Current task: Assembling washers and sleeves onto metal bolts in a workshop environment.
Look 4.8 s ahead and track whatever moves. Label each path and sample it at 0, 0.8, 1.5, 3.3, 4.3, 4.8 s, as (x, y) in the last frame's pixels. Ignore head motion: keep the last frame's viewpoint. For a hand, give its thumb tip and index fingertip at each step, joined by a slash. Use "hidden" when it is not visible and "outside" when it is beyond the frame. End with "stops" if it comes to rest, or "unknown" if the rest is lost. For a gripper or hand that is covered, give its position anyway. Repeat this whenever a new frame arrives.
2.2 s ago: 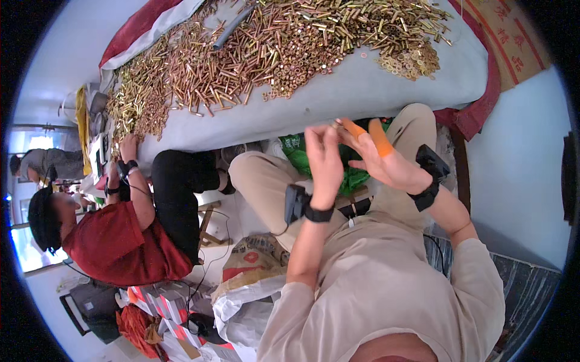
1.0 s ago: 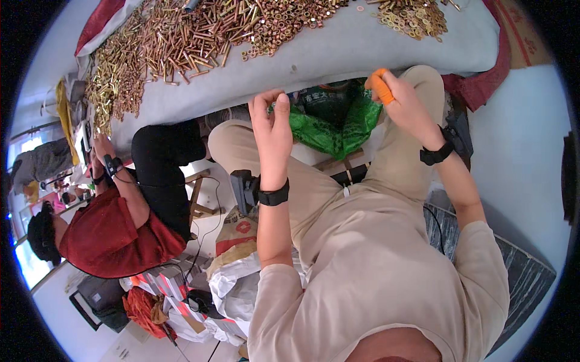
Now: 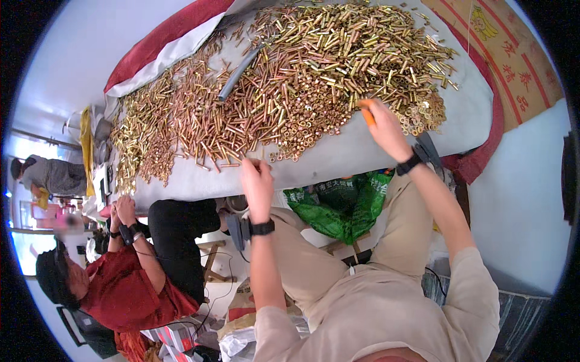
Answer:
brass bolt: (248, 160) (339, 197) (339, 195) (355, 189) (346, 194) (343, 193)
brass sleeve: hidden (363, 105) (352, 186) (354, 190) (344, 196) (336, 195)
brass washer: hidden hidden hidden hidden (358, 148) (345, 192)
left hand: (261, 163)/(256, 165) (336, 202)/(336, 199) (333, 202)/(333, 199) (354, 192)/(355, 183) (343, 198)/(342, 198) (339, 194)/(342, 194)
right hand: (366, 112)/(362, 106) (369, 119)/(366, 112) (362, 188)/(356, 181) (361, 191)/(357, 184) (362, 148)/(361, 148) (356, 195)/(353, 186)

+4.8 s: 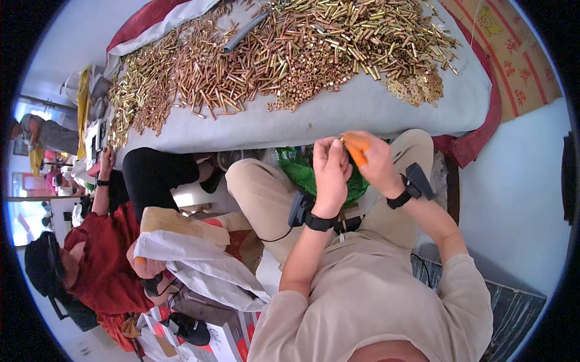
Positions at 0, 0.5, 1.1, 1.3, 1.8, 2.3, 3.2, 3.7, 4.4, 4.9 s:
brass bolt: (339, 141) (326, 140) (340, 146) (344, 153) (351, 158) (352, 160) (351, 159) (356, 162) (350, 162) (365, 160)
brass sleeve: (332, 144) (324, 141) (338, 148) (343, 155) (350, 160) (350, 162) (350, 160) (348, 162) (346, 165) hidden
brass washer: (342, 139) (328, 137) (342, 144) (346, 152) (354, 157) (354, 159) (353, 158) hidden hidden hidden
brass hex nut: hidden (340, 85) (346, 143) (350, 150) (358, 153) (359, 155) (357, 155) (361, 159) (359, 157) hidden
left hand: (335, 141)/(338, 143) (320, 140)/(322, 143) (333, 145)/(334, 150) (337, 151)/(337, 159) (345, 154)/(344, 163) (344, 155)/(344, 163) (345, 156)/(343, 163) (351, 160)/(347, 166) (356, 159)/(350, 161) (363, 160)/(359, 160)
right hand: (352, 146)/(350, 136) (339, 92)/(343, 85) (351, 145)/(346, 134) (356, 154)/(352, 144) (361, 156)/(359, 147) (363, 158)/(358, 149) (360, 159)/(349, 145) (366, 162)/(361, 152) (376, 168)/(355, 154) (373, 162)/(364, 162)

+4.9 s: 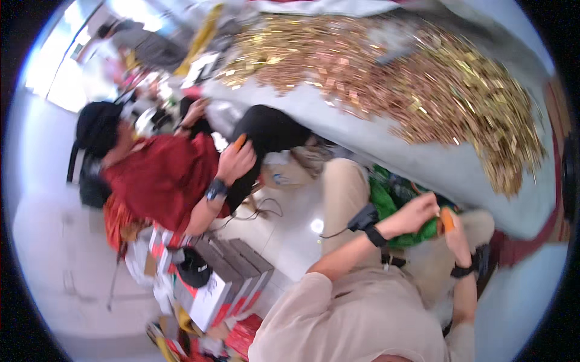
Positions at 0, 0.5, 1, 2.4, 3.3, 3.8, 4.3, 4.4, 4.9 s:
brass bolt: hidden hidden hidden hidden hidden hidden (386, 113) (389, 117) (416, 168)
brass bolt: hidden hidden hidden hidden hidden hidden (381, 112) (384, 115) (412, 157)
brass sleeve: hidden hidden hidden hidden hidden hidden hidden (407, 104) (438, 170)
left hand: (439, 211)/(435, 211) (423, 188)/(417, 186) (424, 194)/(420, 193) (429, 208)/(423, 207) (386, 122)/(385, 117) (387, 120)/(387, 117) (384, 120)/(381, 124) (388, 122)/(391, 127) (414, 165)/(421, 168)
right hand: (443, 218)/(436, 215) (441, 201)/(439, 209) (432, 208)/(433, 216) (427, 224)/(432, 228) (441, 197)/(443, 196) (439, 171)/(441, 169) (402, 117)/(404, 114) (404, 117)/(407, 112) (441, 174)/(437, 161)

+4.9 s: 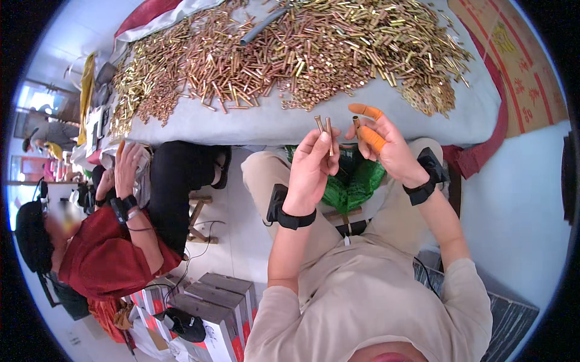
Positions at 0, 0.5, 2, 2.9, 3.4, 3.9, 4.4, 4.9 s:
brass bolt: (330, 136) (369, 156) (367, 153) (361, 145) (345, 143) (356, 145) (366, 161) (368, 164)
brass bolt: (320, 126) (358, 158) (347, 146) (339, 145) (326, 145) (334, 145) (347, 151) (349, 154)
brass sleeve: (357, 126) (383, 144) (365, 154) (358, 148) (343, 145) (354, 147) (364, 162) (366, 165)
brass washer: hidden hidden (390, 102) (364, 142) (347, 141) (357, 143) (368, 161) (371, 164)
brass hex nut: hidden hidden hidden hidden (355, 91) (360, 139) (371, 157) (374, 161)
left hand: (326, 134)/(336, 132) (364, 163)/(366, 160) (362, 151)/(361, 154) (353, 146)/(356, 150) (339, 144)/(341, 153) (348, 146)/(350, 151) (359, 158)/(361, 163) (361, 161)/(362, 167)
right hand: (363, 129)/(353, 116) (394, 145)/(387, 132) (390, 109)/(393, 104) (371, 148)/(371, 141) (354, 96)/(358, 92) (366, 142)/(364, 136) (373, 162)/(373, 151) (377, 165)/(376, 155)

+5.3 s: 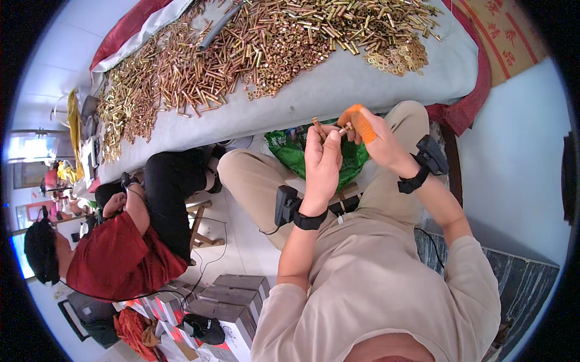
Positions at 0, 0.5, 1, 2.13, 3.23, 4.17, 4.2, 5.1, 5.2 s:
brass bolt: (318, 128) (320, 129) (315, 128) (316, 127) (314, 139) (327, 141) (336, 140) (333, 131) (329, 127)
brass sleeve: hidden hidden hidden hidden (353, 51) (333, 135) (338, 138) (331, 132) (327, 130)
brass washer: hidden hidden hidden hidden hidden hidden hidden (344, 86) (335, 109)
left hand: (334, 132)/(337, 134) (334, 129)/(335, 130) (332, 132)/(331, 132) (319, 128)/(325, 135) (323, 134)/(324, 134) (333, 138)/(335, 131) (334, 139)/(337, 132) (332, 132)/(332, 134) (327, 127)/(327, 130)
right hand: (347, 128)/(348, 127) (351, 128)/(338, 114) (354, 132)/(331, 127) (364, 52)/(363, 49) (359, 56)/(360, 51) (340, 133)/(331, 125) (339, 134)/(330, 128) (350, 89)/(348, 87) (342, 109)/(337, 109)

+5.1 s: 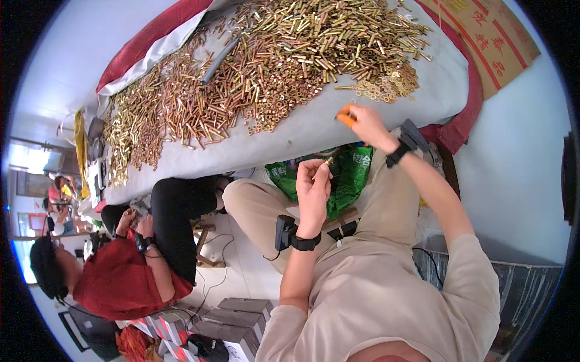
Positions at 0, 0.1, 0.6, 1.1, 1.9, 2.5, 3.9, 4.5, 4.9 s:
brass washer: (337, 117) (328, 141) (328, 158) (324, 160) (320, 155) (324, 167) hidden (324, 162) hidden
brass hex nut: hidden hidden hidden hidden (323, 150) (328, 164) (334, 162) (326, 161) hidden
left hand: (326, 165)/(326, 166) (320, 160)/(321, 163) (320, 162)/(322, 165) (316, 162)/(320, 166) (314, 158)/(315, 164) (316, 170)/(318, 175) (327, 164)/(327, 167) (313, 163)/(313, 172) (322, 161)/(319, 160)
right hand: (343, 119)/(342, 117) (335, 140)/(331, 140) (336, 162)/(333, 153) (332, 103)/(331, 101) (327, 149)/(324, 144) (334, 168)/(328, 157) (340, 166)/(325, 158) (343, 173)/(337, 153) (342, 168)/(341, 159)

